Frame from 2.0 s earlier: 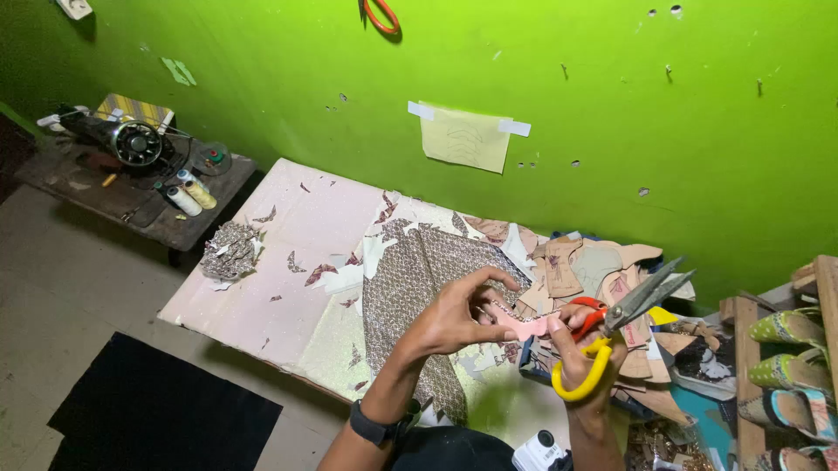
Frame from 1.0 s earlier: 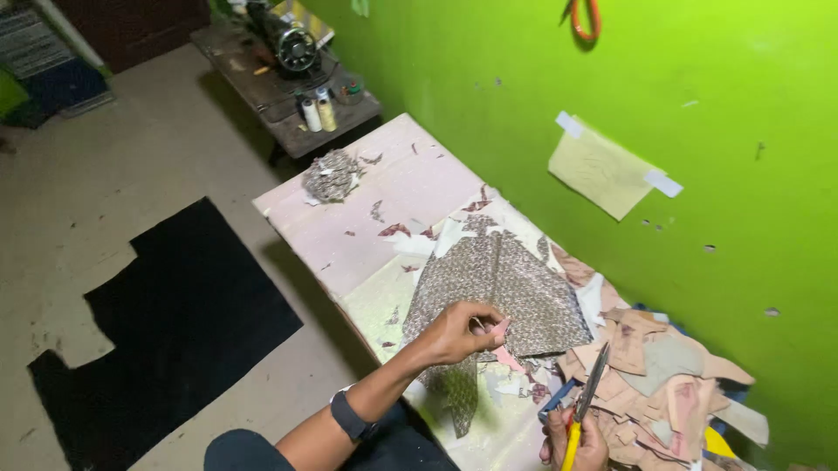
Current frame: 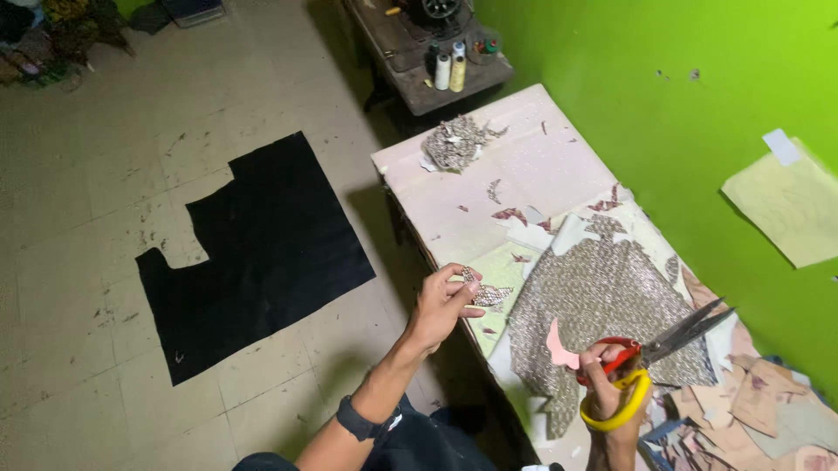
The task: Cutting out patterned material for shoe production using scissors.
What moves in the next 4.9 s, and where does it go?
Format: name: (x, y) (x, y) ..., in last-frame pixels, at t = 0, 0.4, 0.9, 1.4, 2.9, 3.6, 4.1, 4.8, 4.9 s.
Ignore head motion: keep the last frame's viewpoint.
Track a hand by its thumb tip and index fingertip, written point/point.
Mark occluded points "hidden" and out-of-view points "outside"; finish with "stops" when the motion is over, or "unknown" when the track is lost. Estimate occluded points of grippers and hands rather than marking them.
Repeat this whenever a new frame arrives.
scissors with red and yellow handles: (644, 356) (508, 292) (468, 215) (514, 141) (492, 107) (474, 243) outside outside outside
pink wing-shaped template: (559, 351) (447, 326) (418, 246) (461, 162) (459, 100) (448, 206) (440, 417) (526, 458) (542, 446)
small patterned wing-shaped cutout: (487, 294) (373, 263) (350, 201) (400, 125) hidden hidden hidden hidden hidden
left hand: (475, 284)/(479, 280) (358, 256)/(357, 256) (339, 198)/(340, 198) (391, 121)/(391, 122) (463, 101)/(467, 104) (455, 196)/(466, 194) (487, 319)/(478, 320) (524, 341)/(537, 344) (531, 337)/(533, 334)
right hand: (588, 360)/(608, 357) (468, 303)/(477, 300) (440, 227)/(446, 224) (483, 148)/(489, 144) (480, 97)/(488, 106) (455, 216)/(458, 225) (445, 437)/(449, 449) outside (558, 469)/outside

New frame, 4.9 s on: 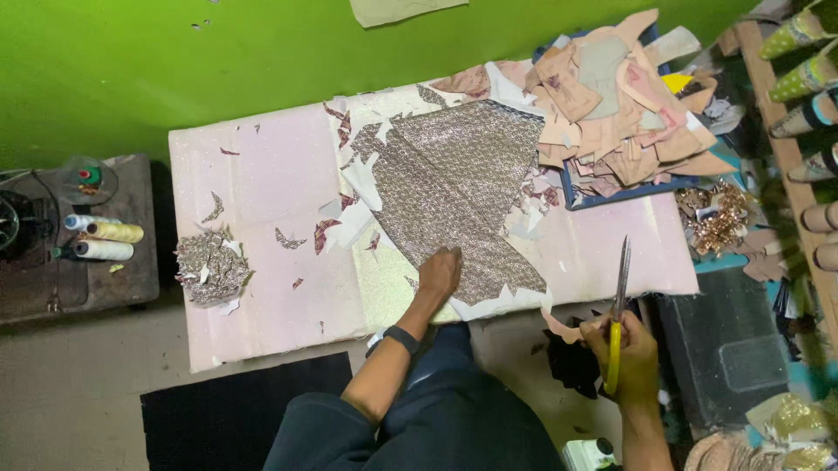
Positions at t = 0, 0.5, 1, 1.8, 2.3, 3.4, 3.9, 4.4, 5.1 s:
scissors with red and yellow handles: (617, 315) (566, 235) (543, 205) (509, 212) (510, 207) (517, 165) (474, 179) (469, 184) (461, 194)
pink wing-shaped template: (563, 330) (527, 270) (513, 243) (485, 257) (481, 249) (473, 195) (436, 216) (436, 222) (435, 227)
metallic patterned material sheet: (454, 196) (450, 196) (442, 193) (444, 191) (455, 155) (405, 164) (396, 168) stops
left hand: (458, 261)/(455, 257) (414, 255)/(393, 254) (404, 253)/(361, 260) (386, 222)/(360, 239) (417, 143)/(424, 138) (419, 209)/(407, 200) (430, 228)/(429, 212) (420, 225)/(425, 211) (431, 228)/(419, 210)
right hand: (587, 326)/(599, 329) (544, 263)/(551, 261) (527, 232)/(534, 228) (497, 242)/(504, 239) (498, 237)/(495, 237) (492, 185)/(493, 182) (452, 207)/(457, 206) (450, 215)/(457, 213) (446, 217)/(459, 220)

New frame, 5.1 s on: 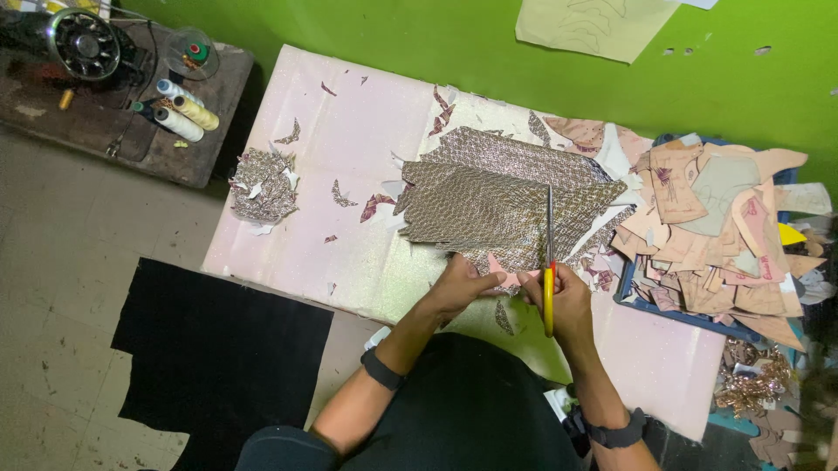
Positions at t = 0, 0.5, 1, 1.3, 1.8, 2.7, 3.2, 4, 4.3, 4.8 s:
scissors with red and yellow handles: (549, 263) (575, 257) (576, 258) (575, 259) (574, 260) (566, 325) (550, 309) (550, 299) stops
pink wing-shaped template: (505, 277) (510, 276) (509, 276) (508, 277) (506, 277) (504, 244) (530, 234) (541, 252) stops
left hand: (501, 276)/(497, 250) (501, 276)/(499, 247) (504, 270)/(507, 253) (503, 271)/(505, 252) (505, 284)/(504, 259) (507, 253)/(506, 240) (538, 241)/(541, 228) (547, 260)/(547, 253) (547, 261)/(554, 252) (546, 263)/(543, 254)
right hand: (521, 276)/(532, 285) (536, 268)/(550, 277) (533, 273)/(552, 274) (531, 272)/(552, 276) (531, 274)/(552, 276) (563, 332)/(548, 346) (550, 315)/(525, 326) (554, 305)/(523, 315) stops

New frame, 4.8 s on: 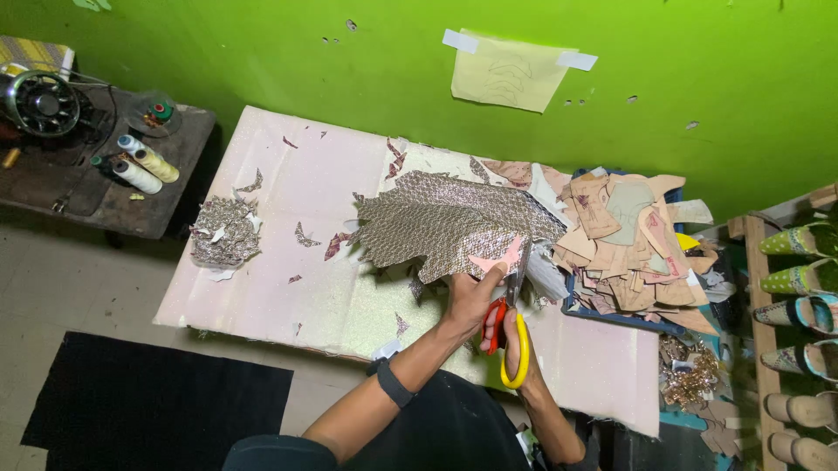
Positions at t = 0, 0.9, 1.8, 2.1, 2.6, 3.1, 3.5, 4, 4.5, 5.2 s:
scissors with red and yellow handles: (511, 305) (512, 305) (511, 305) (512, 302) (514, 303) (512, 303) (508, 302) (507, 299) (514, 297) (525, 323)
pink wing-shaped template: (498, 260) (497, 261) (496, 261) (496, 262) (496, 262) (491, 262) (489, 262) (490, 264) (493, 265) (478, 272)
left hand: (501, 268)/(497, 263) (501, 270)/(500, 258) (501, 268)/(499, 256) (502, 270)/(500, 260) (501, 270)/(498, 261) (496, 268)/(496, 251) (494, 269)/(494, 256) (496, 272)/(497, 260) (500, 272)/(496, 261) (471, 277)/(475, 264)
right hand: (514, 310)/(490, 323) (519, 314)/(493, 326) (518, 317)/(494, 335) (519, 312)/(492, 324) (519, 309)/(497, 332) (515, 309)/(493, 331) (516, 308)/(490, 329) (523, 305)/(491, 325) (532, 304)/(498, 327) (540, 335)/(519, 357)

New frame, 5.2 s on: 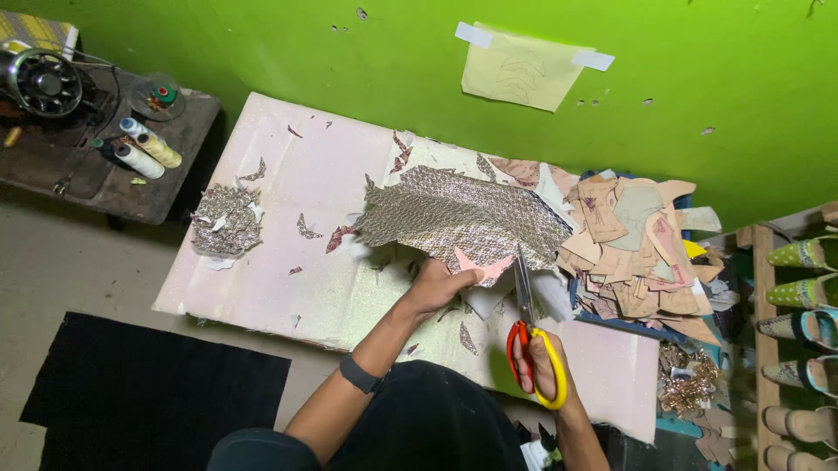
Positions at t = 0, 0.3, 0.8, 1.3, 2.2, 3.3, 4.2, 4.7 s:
scissors with red and yellow handles: (529, 323) (533, 341) (540, 350) (542, 354) (540, 350) (535, 348) (533, 346) (531, 338)
pink wing-shaped template: (483, 270) (482, 286) (476, 300) (469, 306) (467, 312) (476, 314) (490, 315) (506, 305)
left hand: (477, 274)/(481, 261) (475, 292)/(476, 259) (465, 300)/(465, 287) (454, 308)/(448, 297) (455, 314)/(460, 299) (461, 318)/(483, 301) (479, 320)/(467, 316) (497, 314)/(501, 300)
right hand: (544, 336)/(520, 357) (561, 352)/(523, 373) (569, 373)/(542, 382) (568, 382)/(558, 387) (572, 383)/(557, 365) (572, 391)/(556, 368) (564, 384)/(545, 366) (555, 373)/(533, 369)

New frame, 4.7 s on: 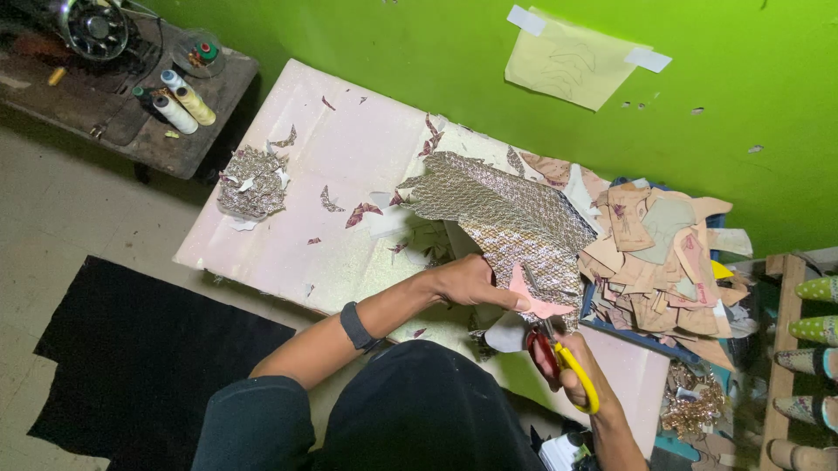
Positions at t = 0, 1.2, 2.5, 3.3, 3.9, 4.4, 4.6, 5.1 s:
scissors with red and yellow handles: (550, 338) (547, 342) (571, 336) (572, 333) (571, 329) (563, 334) (556, 333) (553, 328)
pink wing-shaped template: (530, 301) (540, 321) (487, 325) (485, 330) (475, 331) (473, 335) (473, 337) (481, 331)
left hand: (520, 309)/(525, 296) (527, 326)/(510, 324) (475, 331)/(514, 301) (472, 336)/(502, 307) (464, 335)/(494, 309) (461, 335)/(476, 309) (462, 341)/(482, 313) (468, 333)/(478, 318)
right hand: (573, 376)/(547, 369) (566, 373)/(535, 368) (606, 377)/(592, 360) (606, 375)/(596, 349) (604, 384)/(601, 340) (592, 398)/(590, 344) (594, 390)/(580, 337) (567, 372)/(569, 337)

